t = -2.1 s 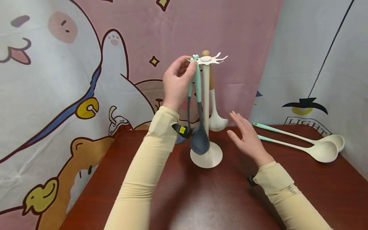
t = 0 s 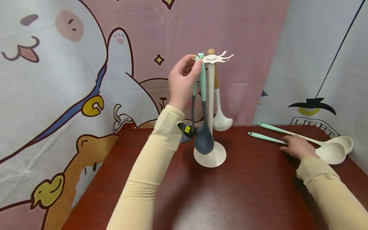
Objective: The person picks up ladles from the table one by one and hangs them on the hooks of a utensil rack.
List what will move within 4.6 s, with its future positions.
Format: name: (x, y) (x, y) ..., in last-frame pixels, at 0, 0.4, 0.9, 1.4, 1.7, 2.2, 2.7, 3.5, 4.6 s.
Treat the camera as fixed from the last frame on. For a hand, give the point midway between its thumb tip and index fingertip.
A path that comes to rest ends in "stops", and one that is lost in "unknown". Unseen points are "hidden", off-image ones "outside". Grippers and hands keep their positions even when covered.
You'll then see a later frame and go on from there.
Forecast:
cream ladle with mint handle: (300, 147) (300, 147) (291, 142) (278, 135) (270, 128) (262, 119) (254, 106) (242, 96) (230, 101)
right hand: (286, 145) (289, 146) (283, 138) (273, 131) (269, 127) (262, 117) (255, 107) (242, 99) (230, 104)

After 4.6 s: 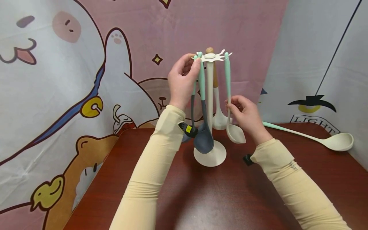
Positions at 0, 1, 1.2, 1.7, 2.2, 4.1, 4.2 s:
right hand: (229, 103) (241, 112) (245, 115) (256, 122) (269, 126) unknown

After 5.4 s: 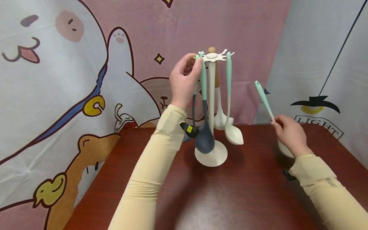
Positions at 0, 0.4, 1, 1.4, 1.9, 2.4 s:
cream ladle with mint handle: (274, 121) (270, 109) (257, 102) (243, 104) (234, 108) (230, 111)
right hand: (276, 122) (270, 113) (257, 110) (244, 112) (235, 116) (231, 118)

